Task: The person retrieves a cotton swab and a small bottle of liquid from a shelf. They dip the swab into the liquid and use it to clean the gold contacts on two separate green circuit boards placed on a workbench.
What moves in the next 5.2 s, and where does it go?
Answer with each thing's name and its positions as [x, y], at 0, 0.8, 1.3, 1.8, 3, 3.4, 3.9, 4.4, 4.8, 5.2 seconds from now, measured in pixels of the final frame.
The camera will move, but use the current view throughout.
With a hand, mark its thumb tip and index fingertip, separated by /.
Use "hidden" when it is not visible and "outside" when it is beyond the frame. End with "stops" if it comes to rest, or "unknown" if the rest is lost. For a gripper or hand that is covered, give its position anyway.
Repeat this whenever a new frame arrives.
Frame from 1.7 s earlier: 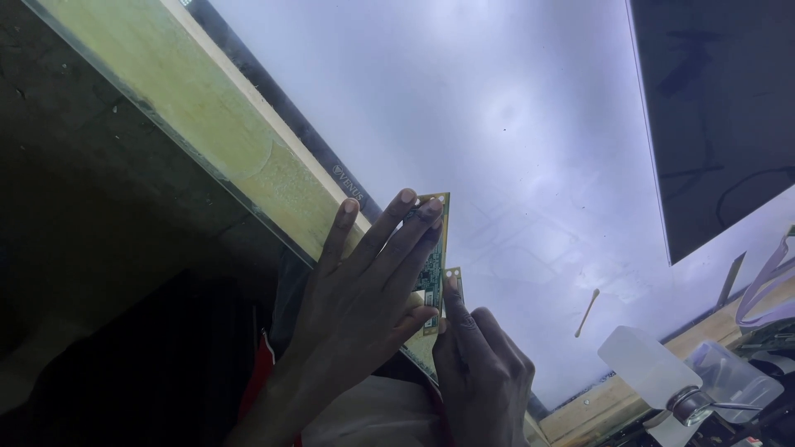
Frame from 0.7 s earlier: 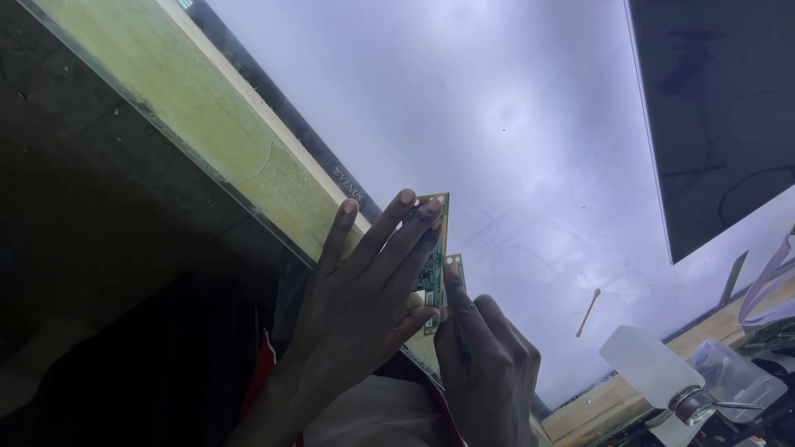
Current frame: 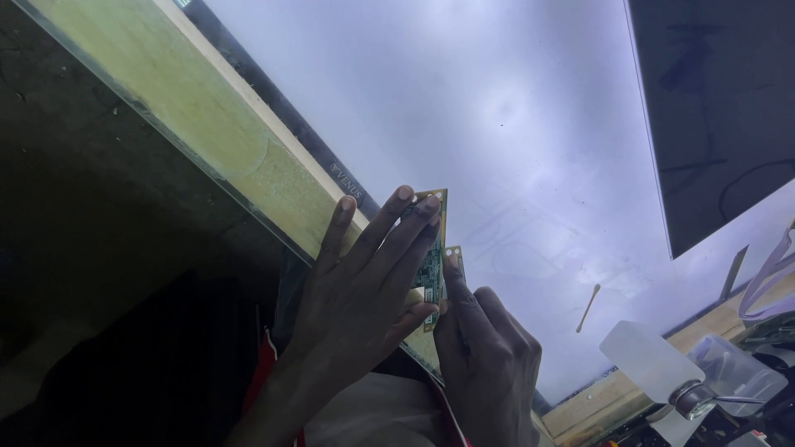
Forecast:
green circuit board with pale back: [461, 319] [458, 337] [459, 345] [459, 351] [458, 332] [491, 322] [457, 343] [462, 334] stops
right hand: [454, 308]/[452, 261] [456, 321]/[451, 278] [455, 327]/[451, 286] [454, 330]/[452, 290] [451, 312]/[453, 269] [472, 325]/[492, 291] [453, 323]/[459, 290] [459, 321]/[456, 283] [459, 320]/[453, 280] [454, 313]/[454, 273]

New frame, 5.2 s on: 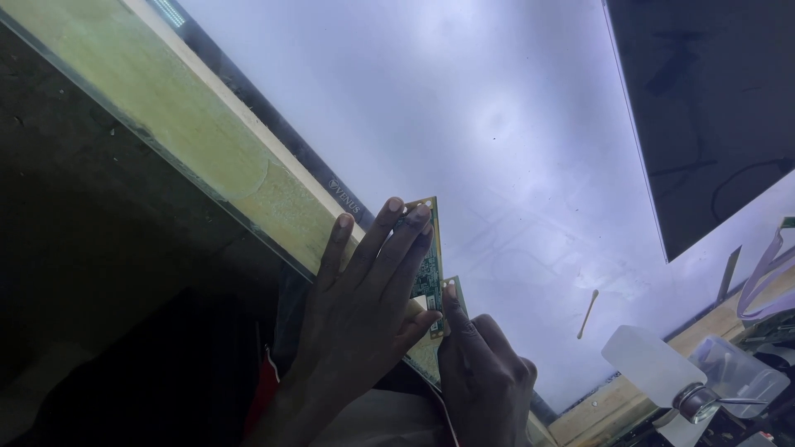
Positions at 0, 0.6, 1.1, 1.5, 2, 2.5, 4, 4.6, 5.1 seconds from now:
green circuit board with gold contacts: [429, 268] [427, 267] [428, 266] [425, 256] [426, 253] [425, 258] [421, 255] [426, 254] [428, 252]
green circuit board with pale back: [460, 344] [458, 335] [460, 328] [462, 318] [466, 326] [467, 338] [472, 331] [499, 333] [499, 356]
left hand: [438, 306]/[427, 225] [437, 303]/[428, 223] [437, 304]/[426, 223] [441, 290]/[422, 214] [442, 290]/[423, 213] stops
right hand: [453, 323]/[451, 284] [455, 320]/[450, 280] [456, 313]/[449, 272] [456, 298]/[447, 257] [457, 306]/[448, 264] [461, 311]/[450, 270] [454, 306]/[450, 265] [473, 318]/[480, 282] [478, 341]/[471, 312]

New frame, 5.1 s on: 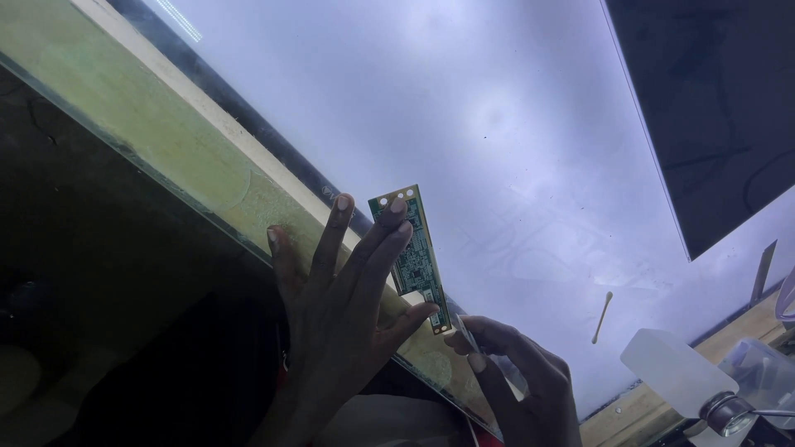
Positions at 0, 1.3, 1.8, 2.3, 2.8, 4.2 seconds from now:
green circuit board with gold contacts: [416, 260] [390, 257] [427, 264] hidden hidden [412, 262]
green circuit board with pale back: [487, 369] [565, 314] stops
cotton swab: [601, 318] [651, 318] [642, 317] outside outside [445, 291]
left hand: [439, 301]/[407, 231] [359, 249]/[371, 227] [449, 302]/[411, 234] unknown
right hand: [474, 351]/[467, 320] [644, 320]/[643, 320] [649, 314]/[643, 324] outside outside [442, 288]/[436, 274]

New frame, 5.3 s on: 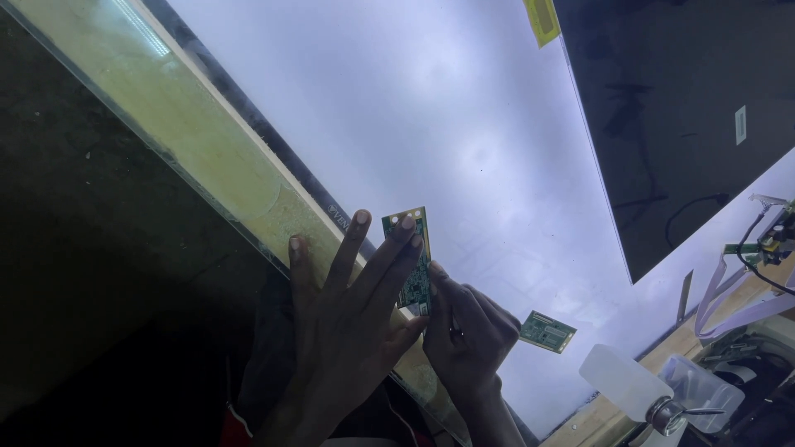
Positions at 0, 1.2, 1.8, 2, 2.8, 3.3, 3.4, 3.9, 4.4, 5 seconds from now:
cotton swab: [439, 283] [446, 314] [443, 315] [444, 306] [442, 307] [444, 313] [447, 330] [447, 331] [442, 312] [478, 266]
right hand: [439, 287]/[432, 273] [446, 302]/[443, 286] [439, 302]/[437, 287] [439, 294]/[435, 280] [442, 298]/[438, 283] [444, 307]/[440, 294] [447, 314]/[441, 302] [447, 316]/[442, 302] [444, 303]/[438, 288] [488, 264]/[478, 244]

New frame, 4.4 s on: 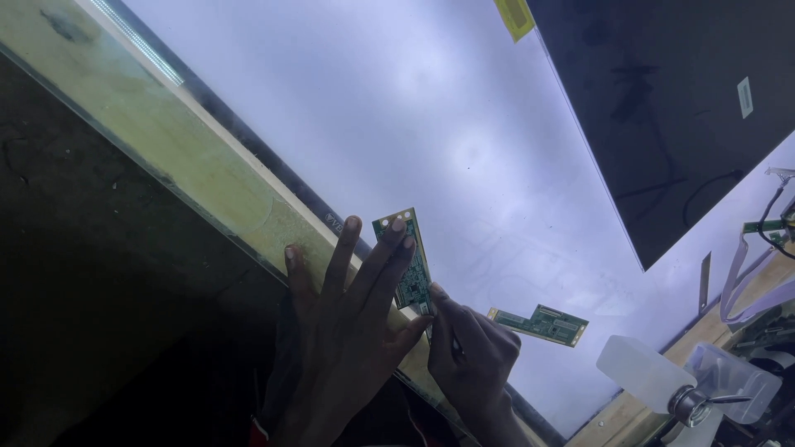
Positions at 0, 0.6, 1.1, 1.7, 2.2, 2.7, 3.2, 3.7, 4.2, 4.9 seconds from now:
green circuit board with pale back: [542, 325] [542, 325] [537, 331] [470, 344] [461, 349] [458, 345] [456, 336] [454, 328] [450, 320] [463, 328]
cotton swab: [442, 309] [473, 261] [495, 224] stops
right hand: [439, 299]/[432, 285] [476, 258]/[465, 238] [507, 331]/[513, 326] [447, 319]/[446, 304] [436, 318]/[433, 299] [436, 310]/[431, 291] [433, 302]/[429, 282] [441, 292]/[432, 276] [436, 285]/[431, 267] [439, 300]/[444, 274]

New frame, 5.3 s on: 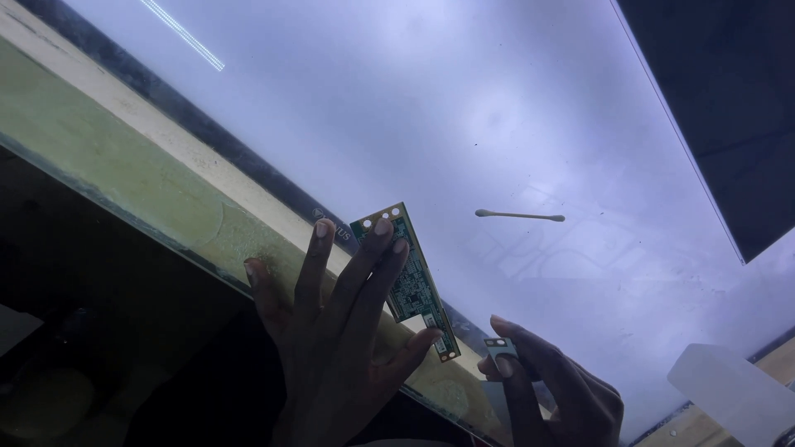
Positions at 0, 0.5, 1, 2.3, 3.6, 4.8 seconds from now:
green circuit board with gold contacts: [411, 283] [408, 285] [400, 286] [392, 287] [394, 292] [407, 288]
green circuit board with pale back: [512, 376] [481, 370] [468, 375] [448, 361] [444, 367] [486, 374]
left hand: [442, 324]/[405, 248] [438, 328]/[401, 248] [427, 332]/[395, 245] [422, 320]/[388, 242] [420, 327]/[391, 244] [432, 333]/[399, 248]
right hand: [505, 354]/[500, 321] [454, 336]/[465, 327] [448, 341]/[442, 315] [437, 322]/[423, 295] [437, 326]/[419, 296] [477, 344]/[485, 307]

